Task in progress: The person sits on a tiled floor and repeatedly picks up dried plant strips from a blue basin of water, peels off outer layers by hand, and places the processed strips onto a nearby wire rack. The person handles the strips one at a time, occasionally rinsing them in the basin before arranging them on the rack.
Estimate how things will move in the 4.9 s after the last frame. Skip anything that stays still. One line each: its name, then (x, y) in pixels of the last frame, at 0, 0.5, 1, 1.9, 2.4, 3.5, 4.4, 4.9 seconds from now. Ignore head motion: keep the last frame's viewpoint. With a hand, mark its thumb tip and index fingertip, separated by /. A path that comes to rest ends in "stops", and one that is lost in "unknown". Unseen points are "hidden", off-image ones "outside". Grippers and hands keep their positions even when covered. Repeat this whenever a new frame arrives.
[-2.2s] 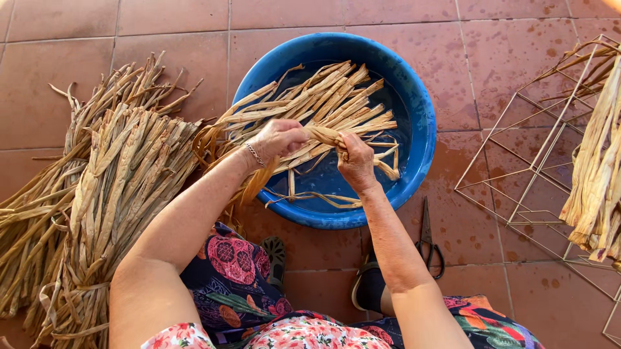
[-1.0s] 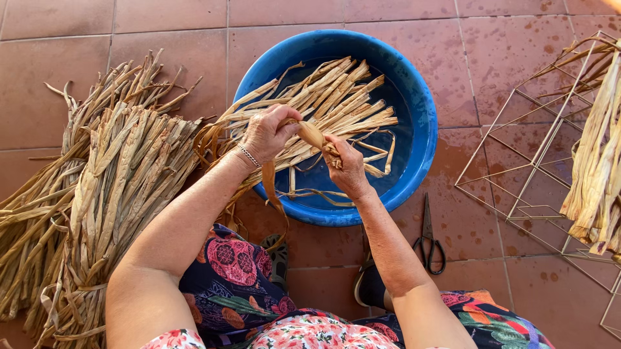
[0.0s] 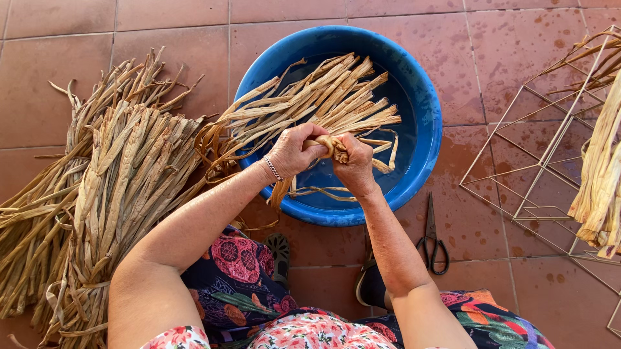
bunch of dried plant strips: (338, 149) (344, 138) (349, 130) (357, 152) (360, 138) (396, 141) (436, 147) (363, 162)
left hand: (328, 149)/(325, 135) (323, 126)/(324, 123) (301, 134)/(302, 129) (311, 167)/(307, 169) (348, 146)/(344, 160) (365, 166)/(361, 183) (300, 191)/(297, 190) (335, 194)/(344, 163)
right hand: (327, 145)/(332, 141) (335, 131)/(335, 128) (384, 122)/(382, 113) (405, 127)/(403, 131) (388, 101)/(376, 105) (466, 83)/(462, 85) (553, 115)/(543, 112) (379, 135)/(387, 128)

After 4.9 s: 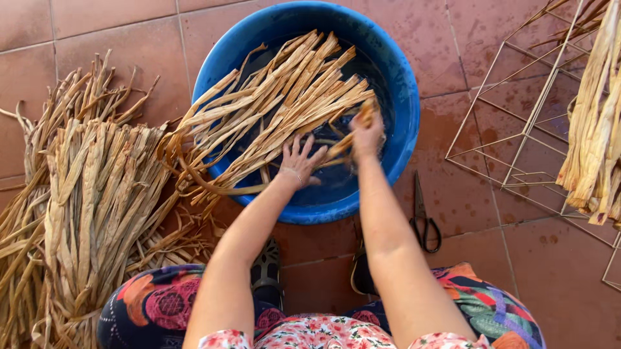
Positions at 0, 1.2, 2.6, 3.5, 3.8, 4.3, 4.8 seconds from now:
bunch of dried plant strips: (342, 145) (354, 148) (368, 145) (348, 163) (342, 170) (342, 154) (358, 139)
left hand: (317, 182)/(322, 148) (332, 131)/(329, 131) (352, 166)/(346, 171) (318, 143)/(316, 139) (323, 138)/(323, 141) (341, 115)/(343, 129) (356, 131)/(350, 136)
right hand: (354, 115)/(361, 105) (369, 111)/(366, 110) (423, 85)/(418, 90) (370, 85)/(366, 92) (330, 133)/(339, 130) (344, 104)/(340, 108) (362, 88)/(365, 91)

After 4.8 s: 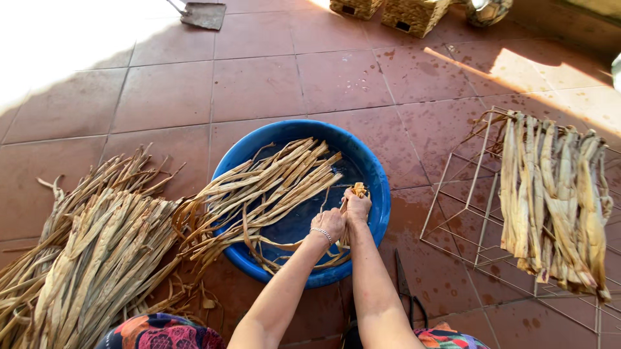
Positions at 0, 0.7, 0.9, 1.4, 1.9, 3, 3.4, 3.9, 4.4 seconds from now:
bunch of dried plant strips: (344, 223) (365, 221) (366, 219) (371, 212) (346, 208) (322, 247) (326, 240) (328, 233) (325, 242)
single dried plant strip: hidden hidden hidden hidden hidden hidden (319, 202) (332, 201) (308, 209)
left hand: (343, 216)/(338, 221) (349, 242)/(344, 247) (345, 245)/(339, 250) (334, 253)/(326, 260) (290, 246)/(287, 250) (304, 226)/(300, 222) (302, 215)/(302, 217) (329, 208)/(328, 206) (301, 207)/(308, 193)
right hand: (347, 183)/(349, 185) (411, 171)/(413, 173) (424, 170)/(428, 172) (448, 173)/(450, 175) (421, 163)/(421, 165) (321, 208)/(325, 205) (337, 196)/(334, 197) (343, 190)/(342, 189) (326, 208)/(325, 203)

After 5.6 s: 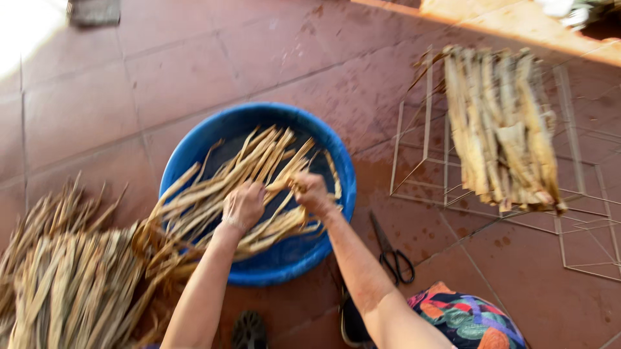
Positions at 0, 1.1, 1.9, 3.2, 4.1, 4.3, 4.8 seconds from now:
bunch of dried plant strips: (286, 223) (293, 221) (290, 223) (316, 194) (342, 188) (338, 188) (301, 222)
left hand: (264, 191)/(262, 191) (287, 198)/(286, 181) (266, 187)/(267, 181) (310, 199)/(305, 206) (302, 242)/(297, 252) (274, 241)/(271, 247) (275, 196)/(272, 193)
right hand: (293, 186)/(287, 180) (293, 190)/(284, 180) (275, 188)/(276, 179) (324, 143)/(323, 148) (405, 121)/(404, 128) (404, 121)/(401, 127) (290, 186)/(293, 179)

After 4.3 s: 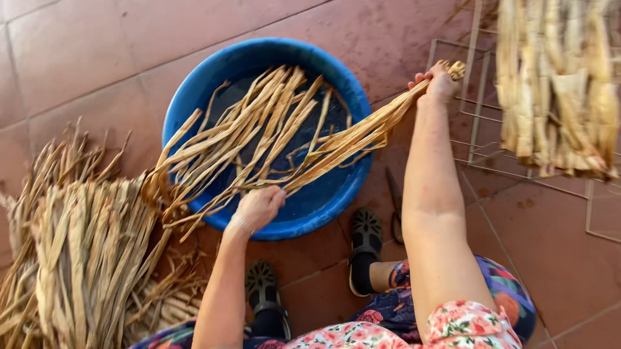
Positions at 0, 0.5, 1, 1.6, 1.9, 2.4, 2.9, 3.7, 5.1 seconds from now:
bunch of dried plant strips: (354, 141) (312, 175) (314, 164) (320, 152) (315, 167) (313, 170) (313, 175) (315, 175) (306, 182)
single dried plant strip: hidden (291, 124) (291, 123) (286, 127) (269, 126) (286, 142) (262, 135) (267, 136) (270, 143)
left hand: (283, 195)/(281, 202) (285, 147)/(281, 143) (282, 136)/(281, 133) (272, 143)/(268, 136) (255, 129)/(254, 122) (272, 149)/(273, 152) (248, 135)/(247, 135) (252, 134)/(249, 135) (273, 145)/(269, 140)
right hand: (438, 62)/(434, 68) (301, 137)/(304, 128) (318, 116)/(317, 115) (326, 103)/(327, 86) (303, 127)/(300, 119) (303, 131)/(303, 121) (289, 142)/(287, 134) (288, 139)/(288, 134) (280, 147)/(281, 141)

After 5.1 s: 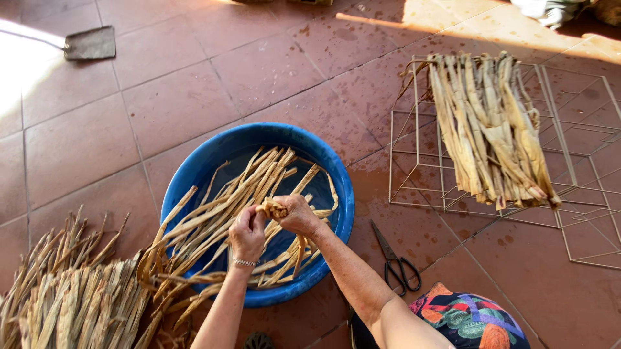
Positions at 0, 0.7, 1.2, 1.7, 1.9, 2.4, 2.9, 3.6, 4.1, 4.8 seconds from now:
bunch of dried plant strips: (296, 242) (290, 223) (298, 217) (310, 204) (321, 205) (326, 205) (320, 216) (310, 234) (309, 224) (318, 205)
left hand: (263, 211)/(259, 207) (271, 211)/(268, 201) (287, 218)/(294, 226) (298, 220)/(302, 230) (307, 234)/(307, 244) (287, 255)/(286, 266) (270, 217)/(270, 217) (288, 211)/(289, 213) (298, 207)/(297, 209) (303, 241)/(300, 248)
right hand: (269, 212)/(270, 207) (282, 186)/(273, 183) (287, 179)/(286, 179) (311, 161)/(311, 161) (340, 144)/(343, 144) (378, 141)/(382, 139) (325, 164)/(328, 164) (309, 190)/(310, 192) (297, 193)/(295, 193) (351, 146)/(350, 148)

